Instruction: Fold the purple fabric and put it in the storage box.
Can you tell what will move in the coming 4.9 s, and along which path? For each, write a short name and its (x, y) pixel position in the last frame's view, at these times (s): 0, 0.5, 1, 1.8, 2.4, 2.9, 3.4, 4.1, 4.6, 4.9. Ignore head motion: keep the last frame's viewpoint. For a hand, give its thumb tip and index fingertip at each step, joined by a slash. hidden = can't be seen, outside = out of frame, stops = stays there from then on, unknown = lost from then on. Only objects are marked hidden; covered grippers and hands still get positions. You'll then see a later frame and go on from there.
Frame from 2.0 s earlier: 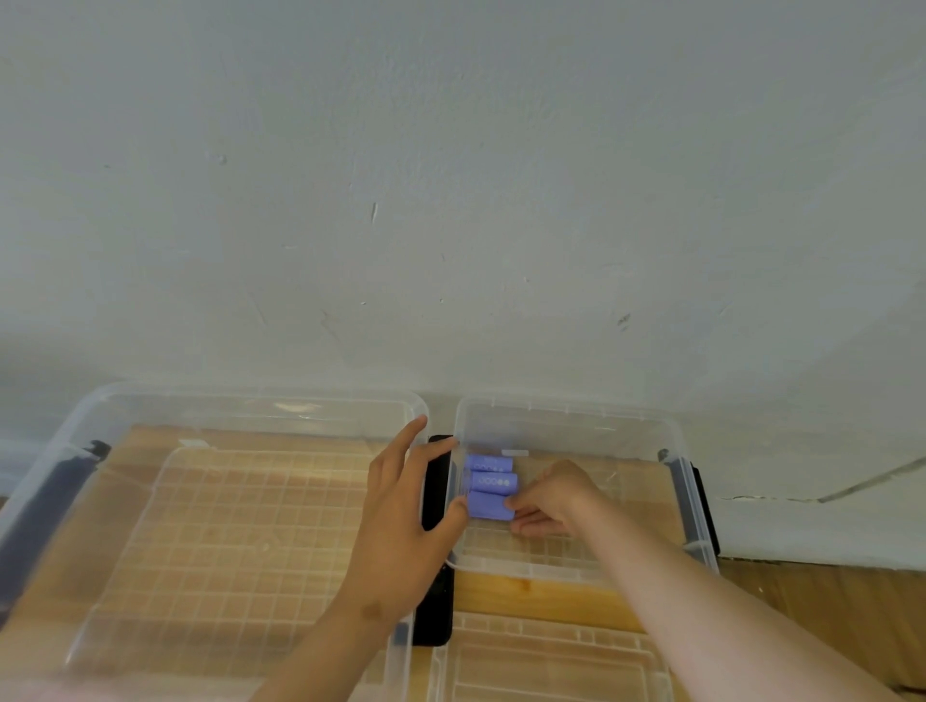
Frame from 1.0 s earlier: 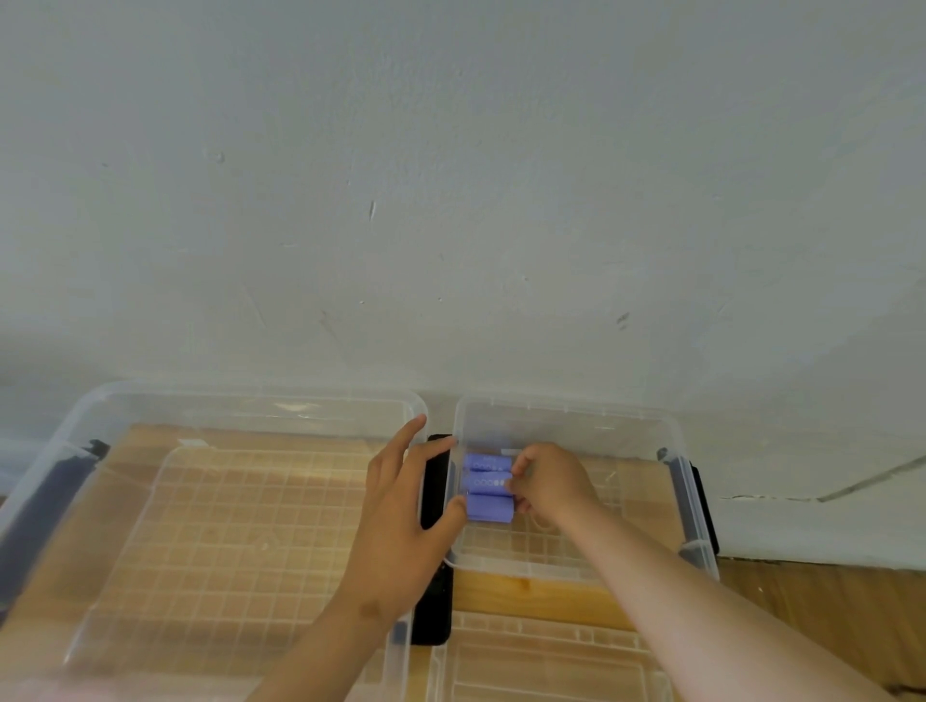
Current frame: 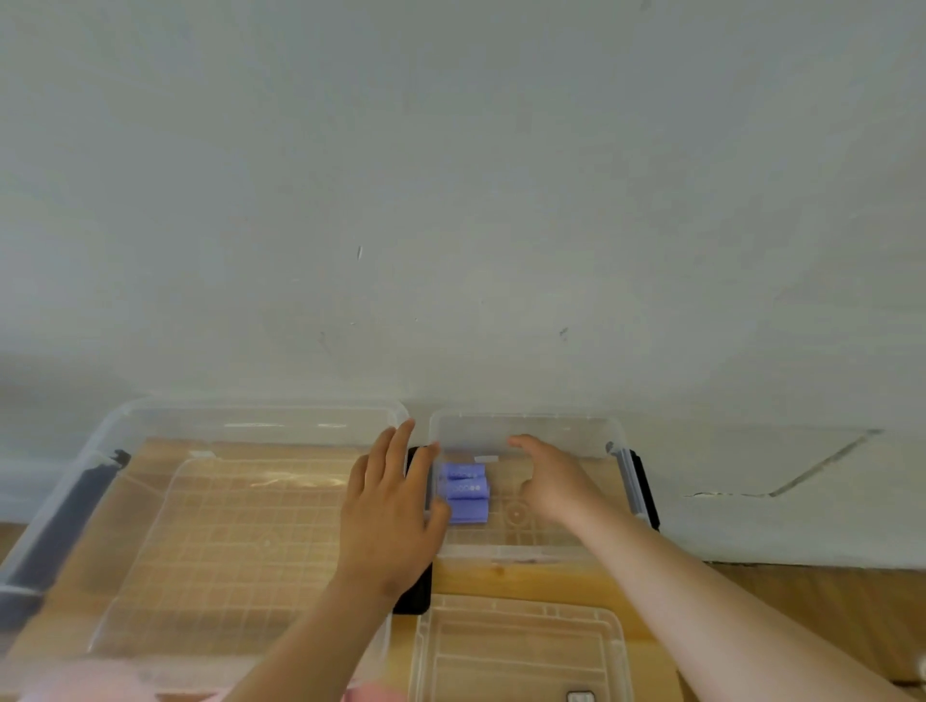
left hand: (435, 499)/(429, 457) (457, 561)/(438, 485) outside outside outside unknown
right hand: (534, 483)/(509, 428) (518, 539)/(492, 479) outside/(499, 677) outside outside unknown

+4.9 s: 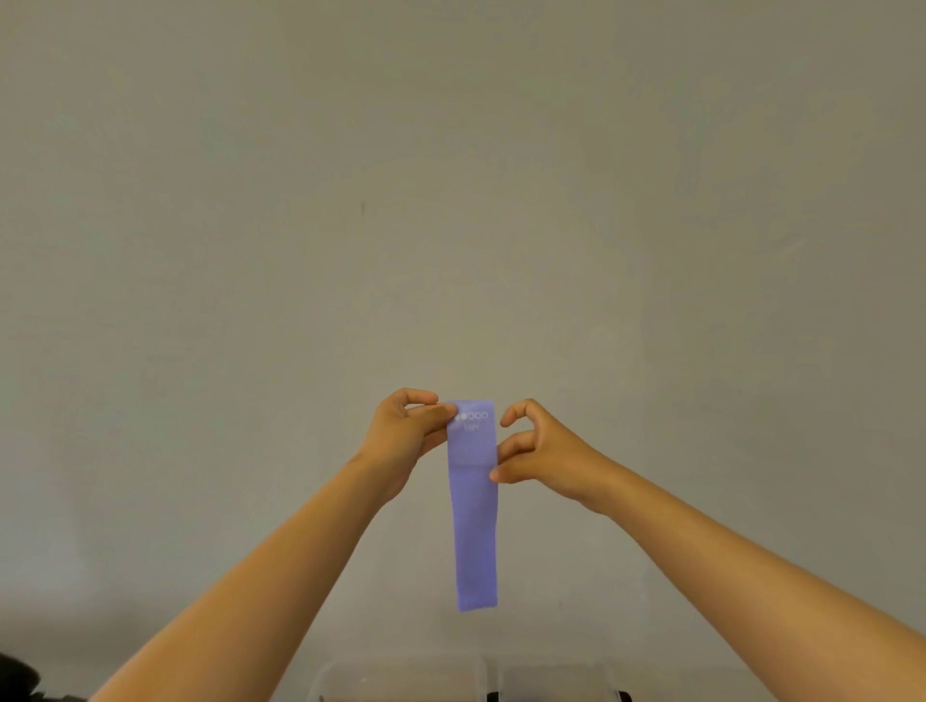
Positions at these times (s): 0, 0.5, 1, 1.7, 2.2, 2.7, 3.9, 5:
purple fabric band: (473, 504) (509, 546) (472, 529) (506, 536) (501, 545) (504, 528) (509, 628) outside
left hand: (450, 407)/(439, 400) (475, 440)/(468, 429) (468, 437)/(473, 434) (472, 450)/(474, 454) (477, 443)/(475, 448) (470, 432)/(485, 428) (491, 510)/(493, 506) (501, 561)/(506, 557)
right hand: (492, 475)/(500, 431) (493, 438)/(488, 421) (489, 444)/(490, 433) (503, 443)/(505, 440) (507, 446)/(513, 444) (516, 434)/(504, 425) (517, 510)/(514, 503) (523, 564)/(521, 569)

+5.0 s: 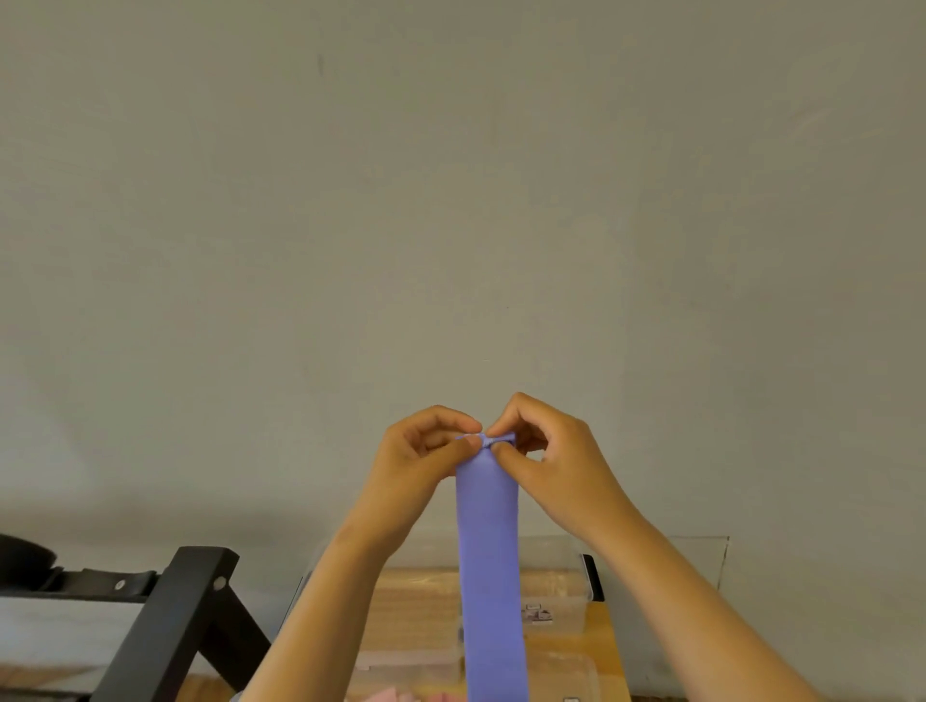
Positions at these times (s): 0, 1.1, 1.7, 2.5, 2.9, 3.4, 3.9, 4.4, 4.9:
purple fabric band: (491, 557) (490, 489) (477, 504) (486, 503) (483, 493) (490, 492) (484, 474) (488, 480) (487, 463)
left hand: (475, 439)/(480, 435) (476, 446)/(478, 443) (479, 463)/(477, 451) (467, 456)/(474, 449) (470, 461)/(479, 455) (469, 467)/(481, 463) (480, 486)/(466, 455) (477, 479)/(472, 457) (477, 460)/(475, 431)
right hand: (496, 442)/(494, 444) (501, 456)/(495, 442) (491, 462)/(494, 440) (493, 467)/(491, 447) (495, 472)/(492, 453) (499, 480)/(493, 461) (489, 464)/(501, 448) (493, 449)/(506, 444) (503, 434)/(503, 442)

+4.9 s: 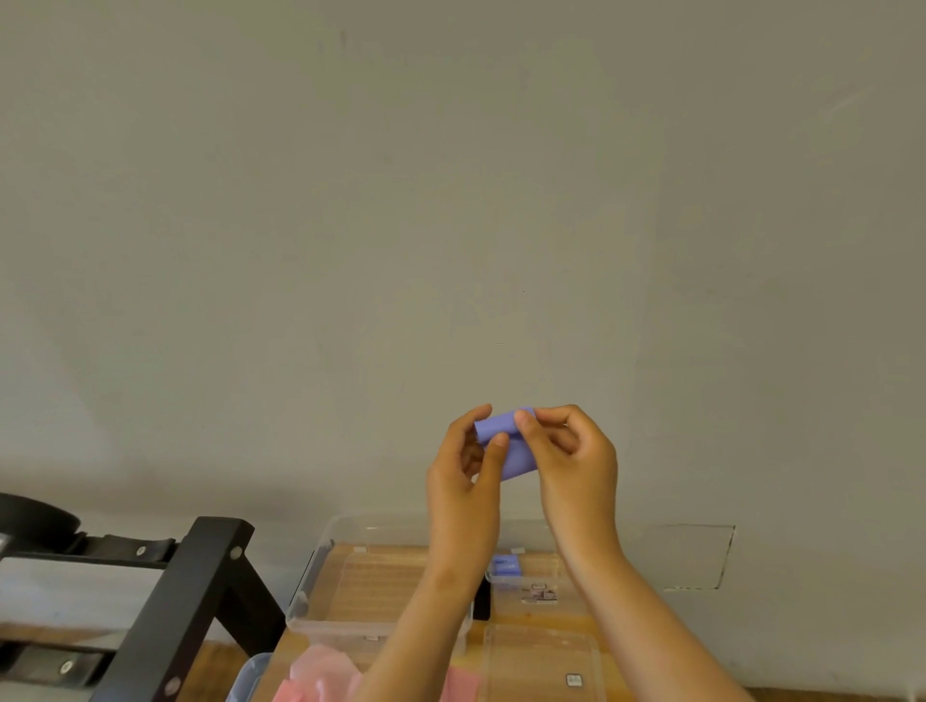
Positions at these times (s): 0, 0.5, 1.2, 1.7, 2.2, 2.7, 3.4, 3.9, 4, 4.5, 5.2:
purple fabric band: (506, 439) (503, 439) (504, 439) (524, 449) (519, 474) (509, 522) (514, 582) stops
left hand: (497, 436)/(495, 407) (499, 425)/(485, 389) (494, 446)/(507, 437) (508, 451)/(510, 435) (511, 472)/(503, 458) (501, 520)/(500, 513) (491, 551)/(486, 533) stops
right hand: (523, 411)/(523, 419) (524, 412)/(521, 439) (521, 439)/(522, 419) (537, 448)/(545, 435) (529, 472)/(535, 473) (517, 523)/(519, 520) (522, 587)/(525, 581) (518, 591)/(521, 584) (517, 591)/(521, 584) (516, 591)/(521, 585) (520, 569)/(521, 558)

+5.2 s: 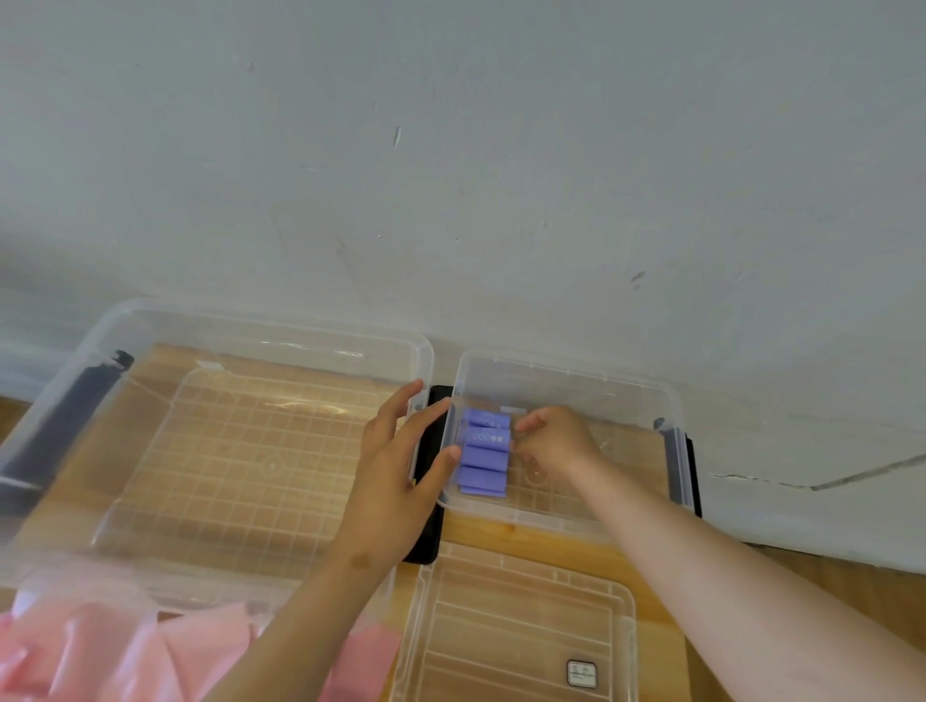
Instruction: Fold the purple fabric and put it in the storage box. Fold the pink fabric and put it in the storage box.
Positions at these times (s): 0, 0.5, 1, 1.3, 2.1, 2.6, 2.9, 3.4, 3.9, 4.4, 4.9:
left hand: (456, 446)/(456, 398) (460, 443)/(455, 397) (453, 445)/(453, 396) (458, 448)/(459, 395) (421, 590)/(403, 467) outside/(164, 607) outside outside outside outside unknown
right hand: (509, 446)/(515, 432) (499, 440)/(514, 444) (534, 439)/(527, 446) (563, 434)/(535, 386) (473, 541)/(463, 453) outside/(184, 569) outside/(23, 693) outside outside outside unknown

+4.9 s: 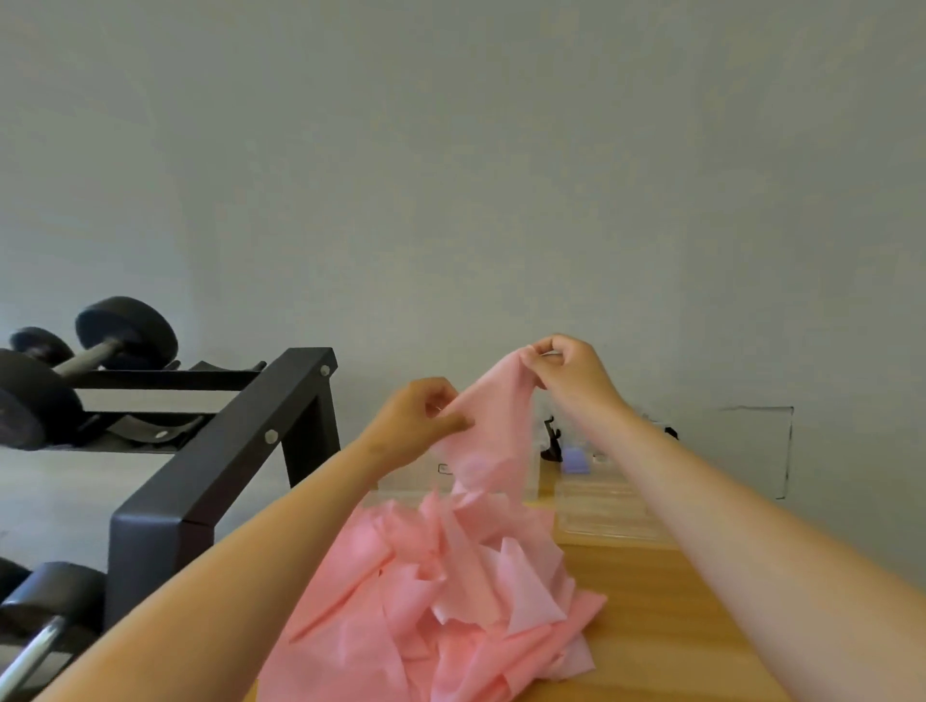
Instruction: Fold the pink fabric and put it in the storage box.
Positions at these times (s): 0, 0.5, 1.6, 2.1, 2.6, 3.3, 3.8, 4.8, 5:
pink fabric strip: (491, 434) (540, 347) (548, 525) (548, 568) (550, 471) (546, 325) (539, 473) (543, 544) (550, 506)
left hand: (470, 418)/(460, 415) (476, 248)/(476, 257) (515, 447)/(510, 432) (520, 569)/(530, 553) (519, 392)/(524, 403) (515, 147)/(523, 160) (511, 381)/(513, 391) (555, 513)/(546, 496) (560, 463)/(544, 464)
right hand: (526, 350)/(522, 358) (601, 227)/(599, 236) (571, 443)/(587, 435) (574, 589)/(571, 580) (580, 398)/(582, 411) (588, 148)/(589, 154) (567, 387)/(572, 401) (578, 480)/(576, 485) (582, 424)/(582, 427)

